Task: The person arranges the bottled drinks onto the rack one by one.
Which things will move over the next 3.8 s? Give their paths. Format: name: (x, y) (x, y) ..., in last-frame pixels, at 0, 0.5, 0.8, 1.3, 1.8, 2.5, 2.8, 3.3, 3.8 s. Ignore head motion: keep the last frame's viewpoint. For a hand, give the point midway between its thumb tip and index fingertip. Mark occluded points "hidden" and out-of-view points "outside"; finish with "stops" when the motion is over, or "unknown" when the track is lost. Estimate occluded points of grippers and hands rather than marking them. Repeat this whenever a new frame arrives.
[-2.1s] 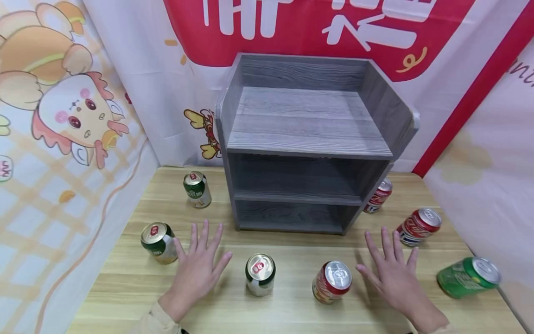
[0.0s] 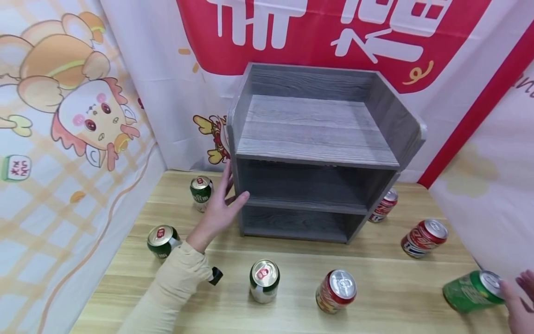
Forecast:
green Sprite can: (473, 291) (475, 292) (474, 292) (474, 291) (474, 290) (475, 288) (478, 284) (483, 276) (487, 267)
right hand: (514, 274) (490, 281) stops

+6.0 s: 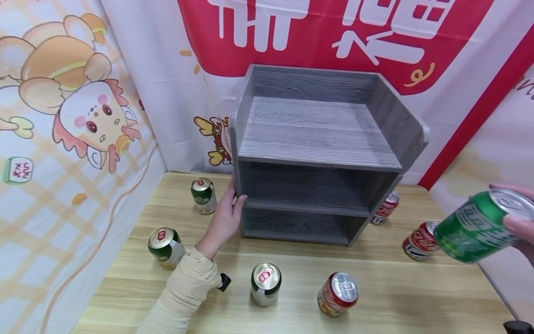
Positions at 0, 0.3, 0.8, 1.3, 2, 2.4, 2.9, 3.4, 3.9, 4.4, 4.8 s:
green Sprite can: (481, 226) (473, 221) (458, 210) (443, 192) (418, 151) (395, 131) (363, 114) (326, 110) (295, 112) (277, 114) (273, 113)
right hand: (487, 203) (471, 196) (457, 185) (442, 165) (421, 122) (398, 102) (364, 81) (322, 75) (288, 82) (269, 84) (264, 85)

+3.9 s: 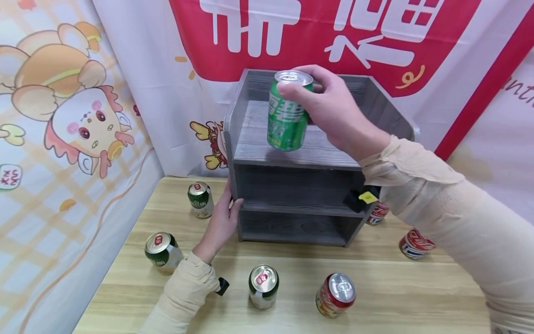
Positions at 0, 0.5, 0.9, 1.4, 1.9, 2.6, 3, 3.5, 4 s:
green Sprite can: (290, 111) (272, 114) (267, 114) (264, 118) (262, 116) stops
right hand: (282, 82) (263, 85) (258, 86) (256, 90) (253, 88) (250, 87) (251, 89) (255, 93) (268, 93)

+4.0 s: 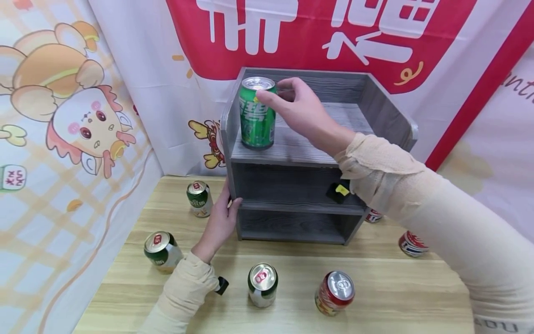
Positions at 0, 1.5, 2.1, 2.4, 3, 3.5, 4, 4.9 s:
right hand: (265, 91) (313, 134) (337, 161) (351, 175) (396, 200) (421, 202) (442, 208) (436, 231)

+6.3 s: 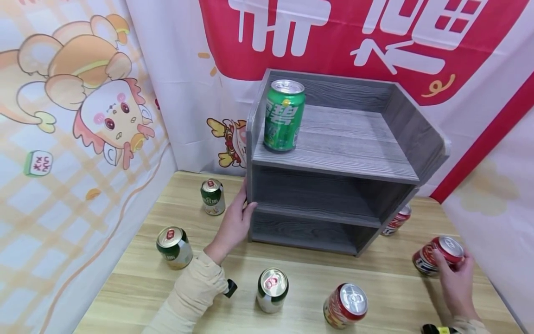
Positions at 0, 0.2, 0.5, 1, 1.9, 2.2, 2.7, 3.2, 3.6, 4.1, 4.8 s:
red Coca-Cola can: (437, 255) (437, 255) (437, 254) (437, 255) (441, 252) (442, 248) (444, 244) (446, 242) (441, 240) (434, 240) (422, 236)
right hand: (438, 247) (436, 246) (437, 246) (437, 244) (442, 239) (444, 235) (448, 231) (450, 226) (447, 223) (440, 223) (426, 219)

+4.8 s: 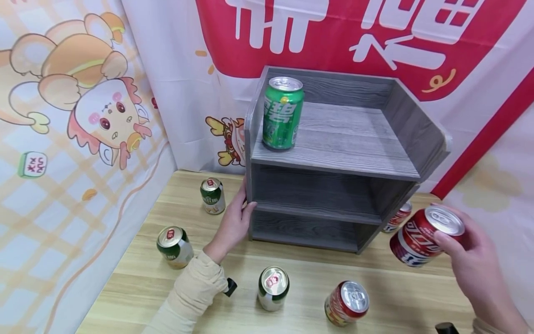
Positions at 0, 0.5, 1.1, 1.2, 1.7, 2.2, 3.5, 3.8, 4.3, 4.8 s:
red Coca-Cola can: (426, 236) (412, 229) (388, 222) (386, 221) (379, 216) (369, 211) (334, 200) (326, 199) (313, 194) (298, 191)
right hand: (428, 217) (414, 211) (388, 204) (385, 202) (378, 198) (369, 192) (334, 186) (325, 182) (310, 177) (297, 174)

